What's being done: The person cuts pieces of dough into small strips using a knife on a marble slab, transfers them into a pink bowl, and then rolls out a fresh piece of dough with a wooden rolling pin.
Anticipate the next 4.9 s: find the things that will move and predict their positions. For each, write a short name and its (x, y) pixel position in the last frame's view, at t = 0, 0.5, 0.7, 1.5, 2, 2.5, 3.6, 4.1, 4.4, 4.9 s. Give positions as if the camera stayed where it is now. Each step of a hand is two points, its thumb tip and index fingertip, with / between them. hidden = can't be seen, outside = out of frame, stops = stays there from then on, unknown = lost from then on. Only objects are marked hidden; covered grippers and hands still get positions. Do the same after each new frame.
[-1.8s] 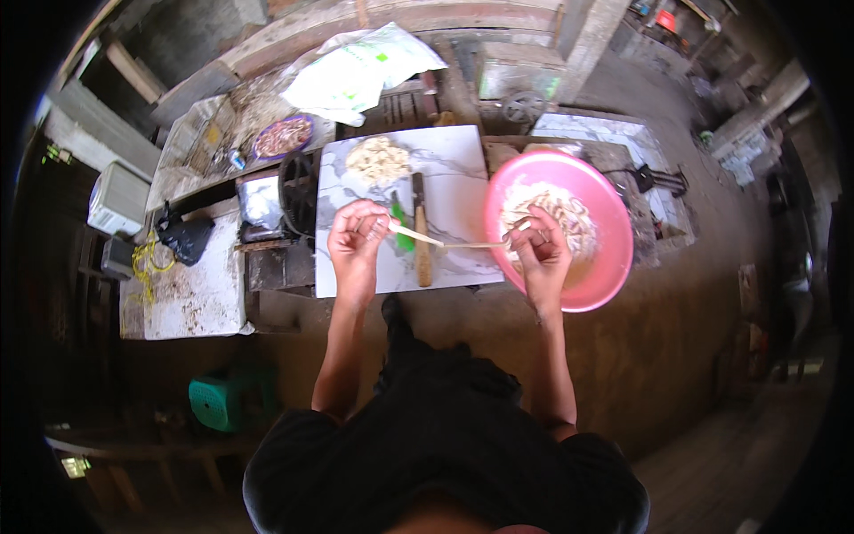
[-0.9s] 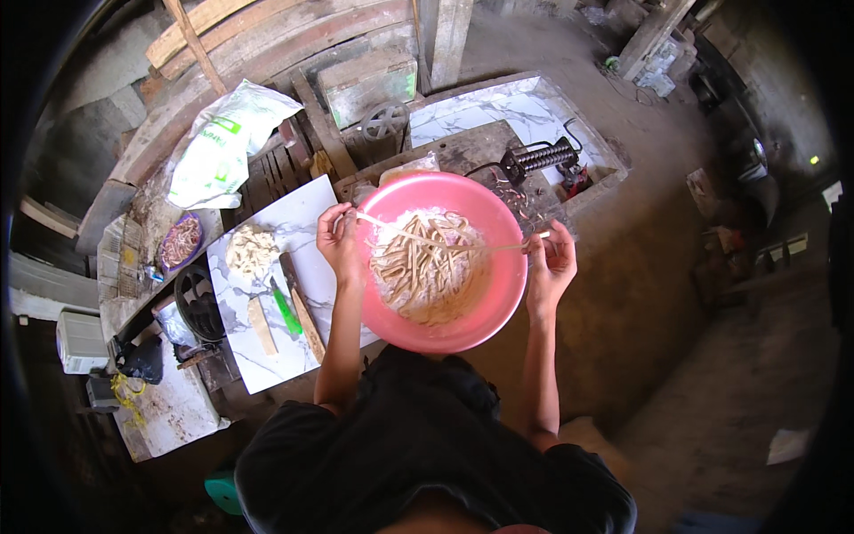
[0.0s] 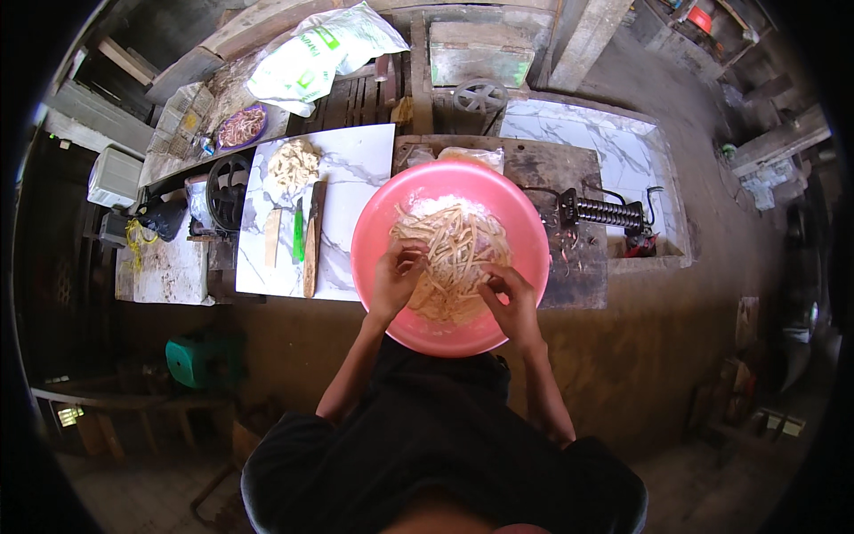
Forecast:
thin dough strip: hidden hidden hidden hidden hidden hidden hidden (385, 267) (393, 230) (492, 236)
thin dough strip: hidden hidden hidden hidden hidden hidden hidden hidden (363, 245) (415, 226)
left hand: (424, 263)/(423, 249) (428, 218)/(431, 202) (412, 232)/(420, 212) (409, 246)/(409, 235) (413, 254)/(412, 244) (353, 260)/(354, 250) (396, 244)/(401, 236) (389, 242)/(390, 235) (366, 254)/(363, 245) (412, 220)/(411, 208)
right hand: (482, 292)/(484, 272) (472, 228)/(467, 214) (468, 243)/(465, 228) (443, 257)/(441, 247) (458, 267)/(457, 258) (390, 260)/(387, 249) (404, 247)/(407, 241) (397, 248)/(399, 241) (406, 232)/(406, 220) (501, 216)/(504, 205)

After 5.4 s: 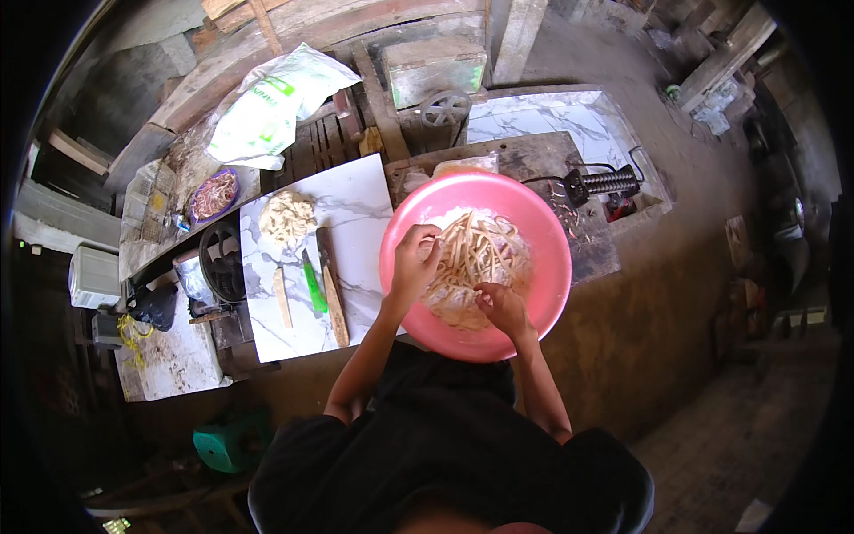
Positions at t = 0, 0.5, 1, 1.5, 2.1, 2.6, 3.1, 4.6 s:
thin dough strip: hidden hidden hidden hidden (399, 288) (393, 251) (512, 245) hidden
thin dough strip: hidden hidden hidden hidden (394, 294) (375, 295) (442, 236) hidden
left hand: (441, 248)/(439, 237) (428, 283)/(427, 274) (349, 283)/(347, 278) (378, 276)/(375, 268) (388, 265)/(388, 260) (381, 280)/(375, 272) (441, 235)/(434, 216) (361, 289)/(356, 280)
right hand: (479, 303)/(478, 292) (453, 276)/(449, 266) (373, 274)/(373, 265) (397, 267)/(400, 260) (408, 276)/(409, 268) (408, 249)/(406, 238) (515, 244)/(514, 236) (380, 267)/(378, 255)

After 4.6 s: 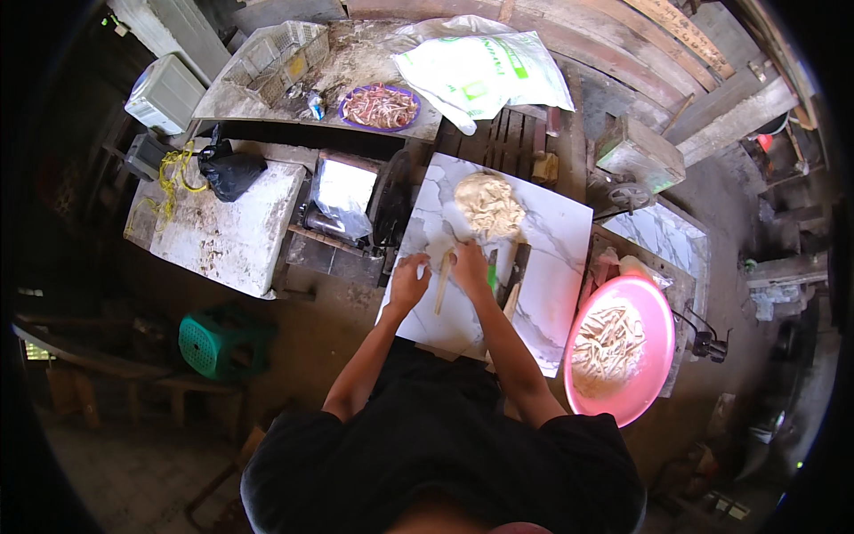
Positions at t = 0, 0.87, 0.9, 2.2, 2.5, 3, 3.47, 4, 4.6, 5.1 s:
thin dough strip: (443, 283) (458, 297) (459, 299) hidden hidden hidden hidden hidden hidden hidden
left hand: (427, 271)/(427, 261) (447, 264)/(452, 258) (449, 265)/(454, 259) (499, 312)/(511, 296) (483, 300)/(493, 284) (505, 296)/(516, 283) (515, 292)/(524, 284) (517, 290)/(524, 281) (505, 286)/(512, 277) (507, 284)/(513, 275)
right hand: (452, 261)/(457, 250) (474, 296)/(480, 294) (476, 295)/(483, 293) (526, 288)/(542, 277) (516, 293)/(529, 287) (532, 289)/(526, 289) (617, 303)/(618, 295) (654, 309)/(657, 300) (654, 333)/(658, 321) (626, 327)/(629, 313)

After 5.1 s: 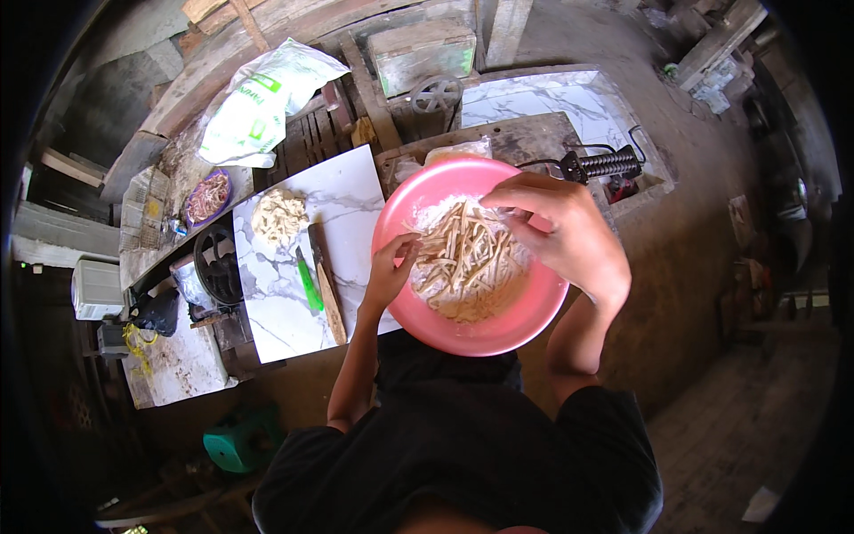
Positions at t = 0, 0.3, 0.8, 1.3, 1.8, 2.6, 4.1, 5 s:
large dough lump: (280, 216) (280, 216) (280, 216) (280, 216) (280, 216) (298, 223) (306, 219) (306, 220)
left hand: (415, 252)/(418, 241) (411, 261)/(412, 250) (448, 260)/(450, 247) (372, 279)/(372, 269) (378, 247)/(372, 236) (397, 267)/(365, 231) (396, 262)/(364, 223) (396, 263)/(370, 223)
right hand: (507, 222)/(496, 207) (488, 217)/(480, 206) (483, 270)/(475, 246) (415, 255)/(413, 239) (399, 237)/(397, 216) (383, 250)/(378, 230) (367, 229)/(380, 225) (380, 255)/(377, 231)

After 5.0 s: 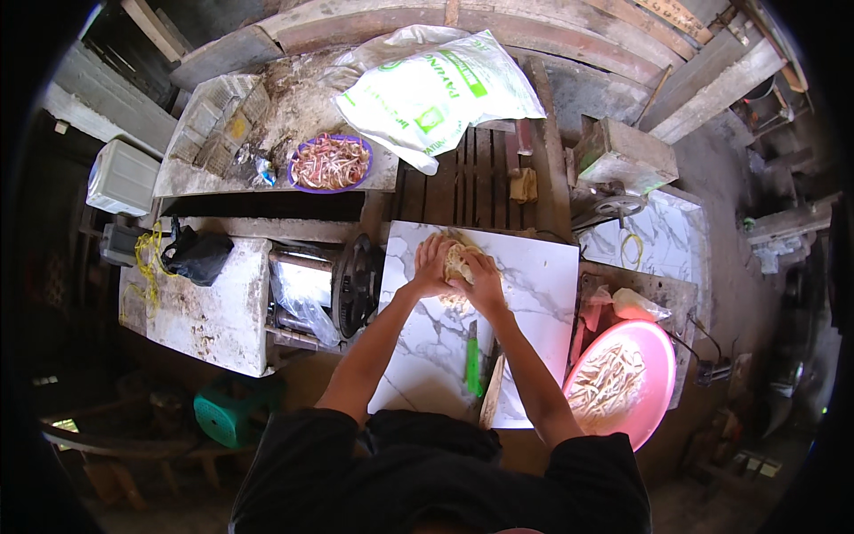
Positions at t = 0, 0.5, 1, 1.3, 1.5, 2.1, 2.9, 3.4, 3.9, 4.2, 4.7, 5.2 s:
palm-sized dough piece: hidden hidden hidden hidden hidden hidden (500, 278) (489, 277) (455, 262) (448, 269) (436, 279) (438, 270)
left hand: (461, 295)/(453, 245) (458, 284)/(453, 241) (462, 291)/(457, 243) (463, 294)/(456, 241) (465, 294)/(456, 240) (467, 295)/(457, 241) (471, 293)/(453, 243) (459, 268)/(446, 235) (442, 268)/(466, 266) (431, 268)/(452, 264) (433, 262)/(441, 261) (419, 252)/(427, 231)
right hand: (453, 283)/(462, 259) (456, 275)/(457, 255) (464, 276)/(473, 259) (464, 282)/(464, 261) (471, 270)/(475, 255) (468, 288)/(471, 263) (485, 280)/(496, 270) (485, 275)/(483, 270) (453, 273)/(451, 264) (429, 284)/(439, 251) (449, 269)/(445, 248) (455, 259)/(442, 264)

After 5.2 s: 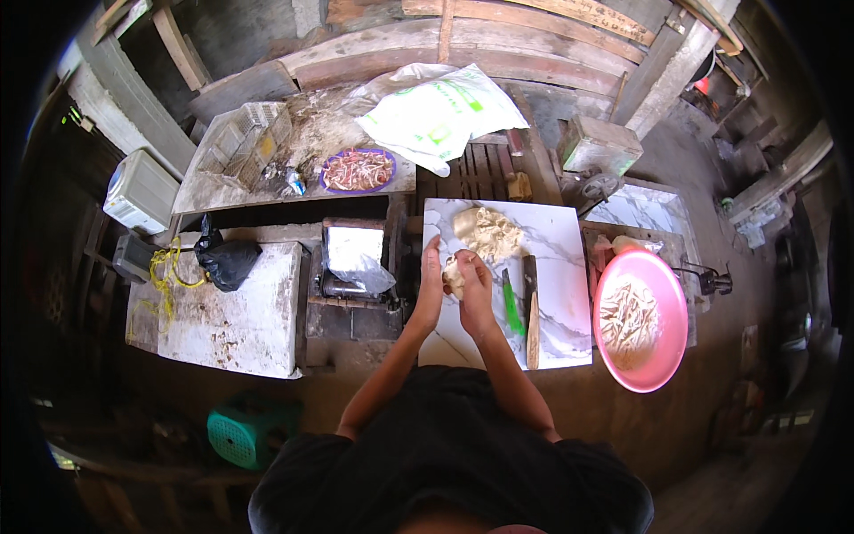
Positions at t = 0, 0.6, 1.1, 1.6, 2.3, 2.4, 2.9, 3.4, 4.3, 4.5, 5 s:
large dough lump: (488, 231) (488, 231) (488, 231) (466, 250) (454, 256) (458, 257) (488, 235) stops
palm-sized dough piece: (452, 275) (437, 289) (461, 303) (416, 317) (427, 314) (424, 320) (412, 323) (452, 286) (427, 258) (466, 281) (479, 282)
small dough scrap: hidden hidden hidden hidden hidden (465, 287) (492, 266) hidden hidden hidden hidden
left hand: (434, 258)/(438, 244) (424, 270)/(441, 278) (449, 281)/(462, 296) (432, 320)/(426, 310) (444, 317)/(437, 309) (442, 320)/(434, 314) (421, 320)/(418, 314) (474, 290)/(463, 276) (402, 246)/(431, 241) (448, 269)/(453, 240) (445, 279)/(451, 262)
right hand: (467, 261)/(455, 268) (462, 292)/(459, 274) (499, 312)/(504, 298) (466, 280)/(482, 257) (452, 296)/(459, 289) (458, 297)/(466, 290) (488, 276)/(497, 265) (467, 299)/(468, 289) (457, 280)/(469, 251) (467, 272)/(462, 254) (466, 274)/(473, 276)

